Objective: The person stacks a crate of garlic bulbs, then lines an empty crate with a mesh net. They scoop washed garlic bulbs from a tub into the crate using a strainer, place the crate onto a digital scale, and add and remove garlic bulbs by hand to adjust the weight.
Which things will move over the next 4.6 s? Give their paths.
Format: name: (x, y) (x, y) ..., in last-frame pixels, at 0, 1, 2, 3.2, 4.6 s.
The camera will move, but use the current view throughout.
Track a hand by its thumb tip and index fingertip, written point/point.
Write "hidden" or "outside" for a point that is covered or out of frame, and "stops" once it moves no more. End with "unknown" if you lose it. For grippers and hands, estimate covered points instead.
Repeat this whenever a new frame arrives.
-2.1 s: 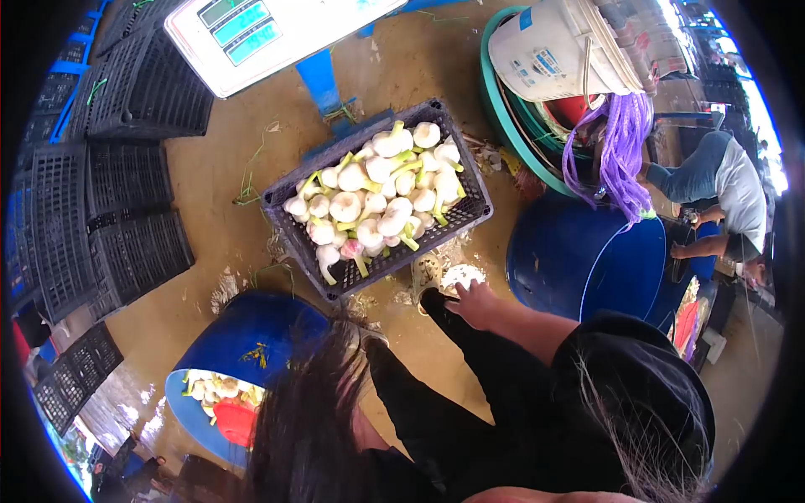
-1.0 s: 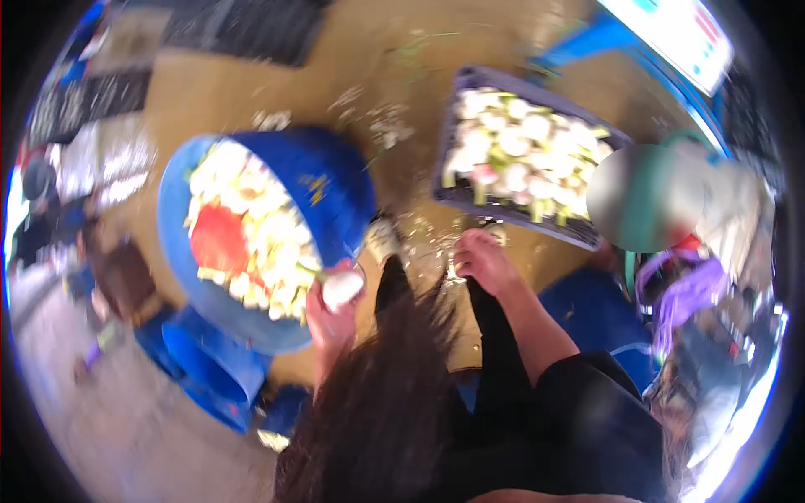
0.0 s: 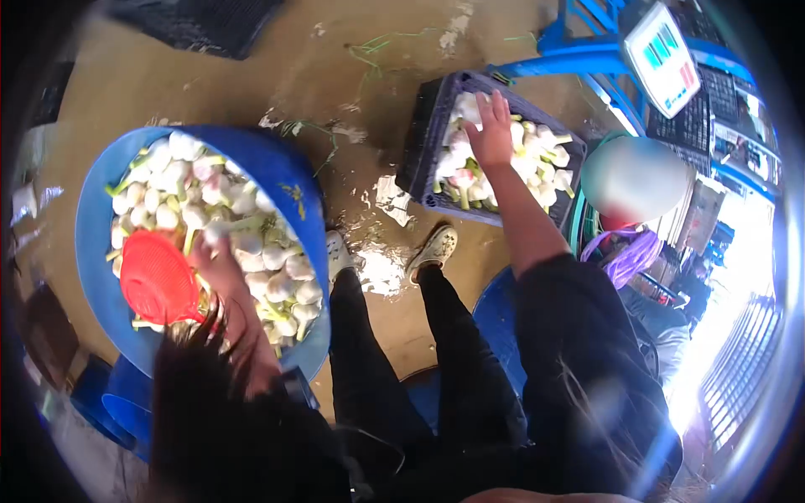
left hand: (223, 231)/(205, 230) (409, 222)/(400, 215) (387, 200)/(386, 201) (408, 199)/(410, 208) (474, 175)/(460, 186)
right hand: (471, 121)/(487, 98) (477, 201)/(478, 183) (468, 159)/(463, 162) (524, 200)/(522, 192) (468, 141)/(474, 127)

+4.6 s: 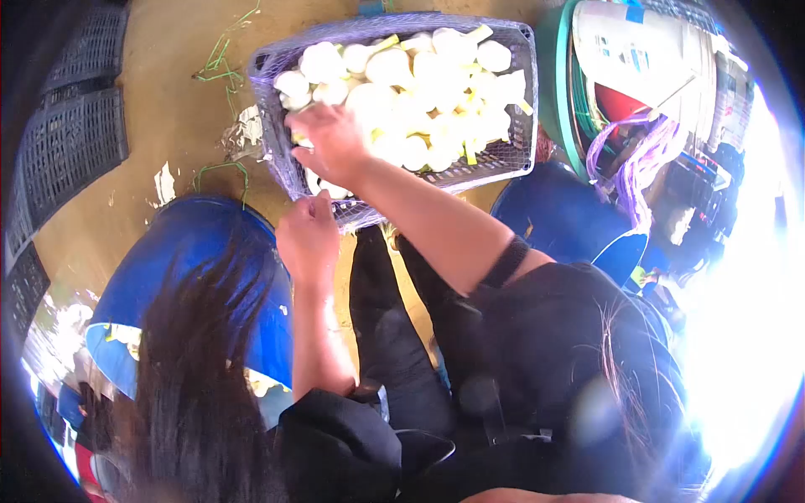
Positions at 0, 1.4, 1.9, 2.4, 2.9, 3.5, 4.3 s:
purple mesh net bag of garlic: (400, 111) (413, 100) (427, 95) (453, 102) (458, 104) (478, 101) (415, 104)
left hand: (322, 193)/(318, 209) (300, 53)/(300, 57) (533, 80)/(526, 73) (498, 79)/(491, 80) (497, 75)/(499, 71) (451, 45)/(456, 36) (244, 63)/(261, 64)
right hand: (303, 143)/(302, 118) (525, 158)/(515, 153) (516, 155)/(515, 160) (529, 159)/(524, 175) (529, 166)/(530, 175) (555, 142)/(558, 151) (543, 61)/(536, 55)

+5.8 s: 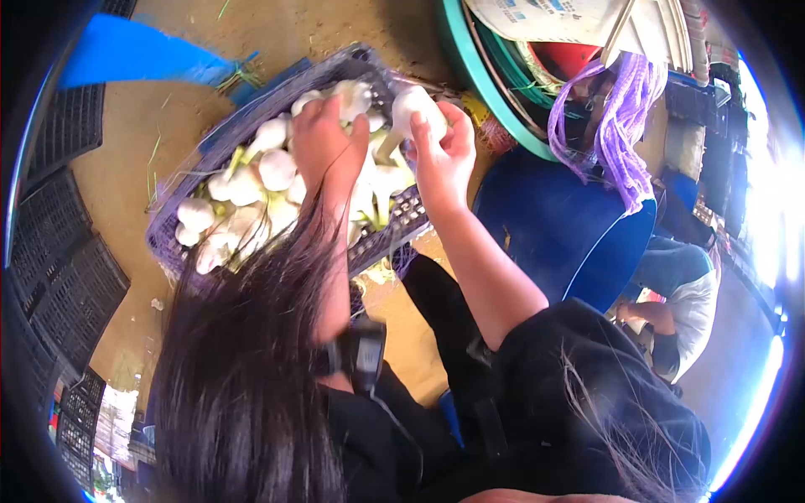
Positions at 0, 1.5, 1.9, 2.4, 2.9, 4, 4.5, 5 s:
purple mesh net bag of garlic: (287, 179) (312, 176) (296, 183) (270, 202) (231, 244) (347, 266) (332, 401) (269, 249)
left hand: (357, 119)/(332, 97) (359, 136)/(312, 101) (159, 193)/(133, 201) (116, 241)/(117, 234) (184, 287)/(184, 275) (363, 189)/(347, 185) outside (260, 435)/(266, 432)
right hand: (407, 116)/(433, 108) (436, 79)/(435, 75) (376, 59)/(390, 67) (381, 10)/(376, 22) (385, 119)/(380, 123) (557, 217)/(539, 215) (555, 384)/(503, 379) (261, 358)/(266, 371)

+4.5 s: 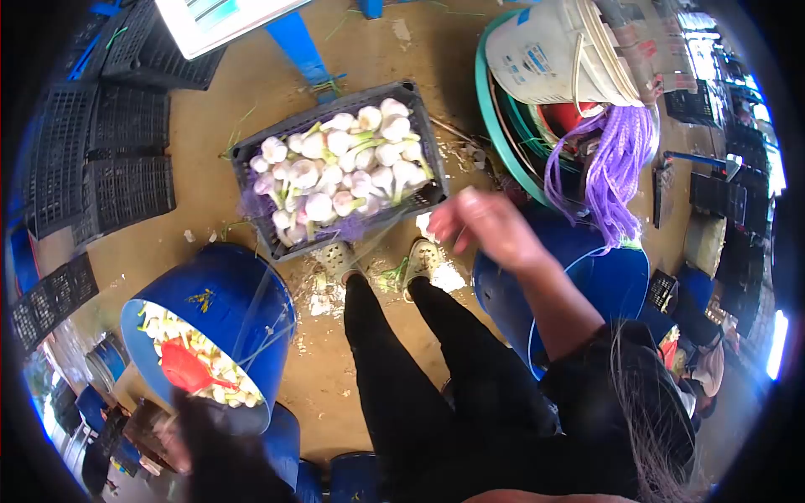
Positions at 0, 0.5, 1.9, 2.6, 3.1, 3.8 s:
purple mesh net bag of garlic: (335, 170) (318, 174) (334, 160) (342, 160) (340, 150) (335, 134)
left hand: (220, 354)/(231, 363) (229, 341)/(235, 345) (296, 173)/(296, 169) (310, 216)/(305, 218) (289, 186)/(280, 167) (296, 182)/(279, 175)
right hand: (456, 198)/(433, 225) (277, 241)/(273, 256) (384, 268)/(384, 270) (448, 247)/(441, 259) (338, 161)/(330, 161) (461, 250)/(447, 276)

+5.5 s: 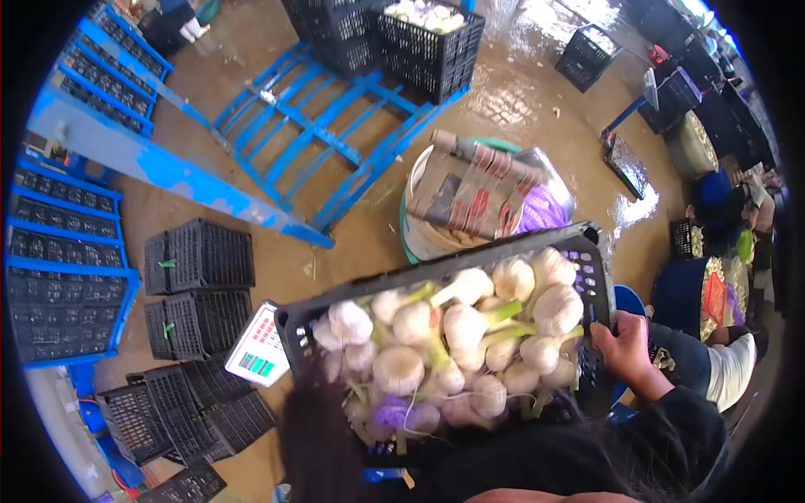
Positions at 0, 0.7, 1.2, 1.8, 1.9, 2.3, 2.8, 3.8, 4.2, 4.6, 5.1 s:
black plastic crate of garlic: (447, 346) (405, 86) (373, 92) (333, 49) (337, 54) (364, 54) (365, 48) outside (478, 3) (475, 2) (357, 127)
purple mesh net bag of garlic: (447, 346) (383, 62) (345, 74) (315, 19) (325, 22) (357, 36) (356, 30) outside outside outside (328, 76)
left hand: (303, 388)/(308, 395) (260, 56)/(265, 73) (237, 60)/(237, 84) (165, 73)/(173, 96) (160, 100)/(173, 123) (157, 172)/(191, 179) (140, 166)/(179, 159) (251, 102)/(280, 102) (264, 83)/(277, 113) (264, 77)/(283, 96) (121, 402)/(149, 390)
right hand: (592, 326)/(600, 334) (583, 100)/(581, 121) (592, 82)/(594, 105) (553, 12)/(562, 35) (550, 10)/(559, 34) outside/(539, 12) (534, 4)/(549, 21) unknown

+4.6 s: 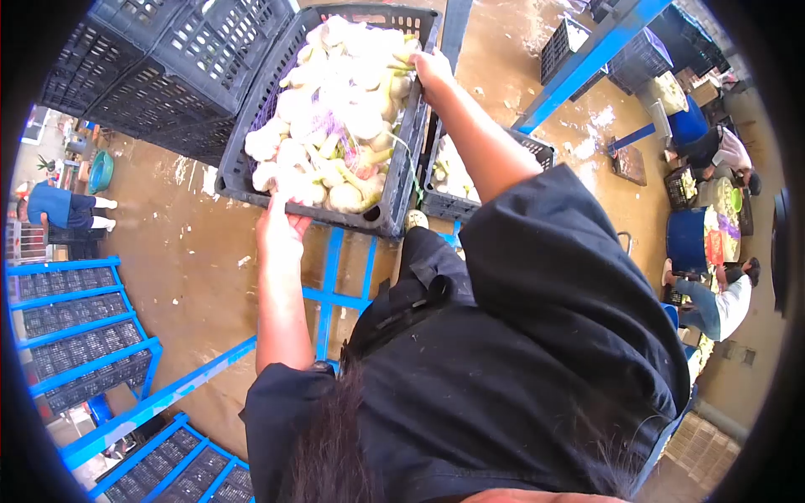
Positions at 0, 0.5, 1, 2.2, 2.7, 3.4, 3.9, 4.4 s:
black plastic crate of garlic: (333, 119) (302, 207) hidden hidden hidden hidden hidden hidden
purple mesh net bag of garlic: (333, 119) (302, 178) hidden hidden hidden hidden hidden hidden
left hand: (283, 185)/(289, 190) (239, 347)/(256, 339) outside outside outside outside outside outside
right hand: (408, 55)/(413, 46) (416, 89)/(410, 98) (169, 262)/(156, 247) outside outside outside unknown

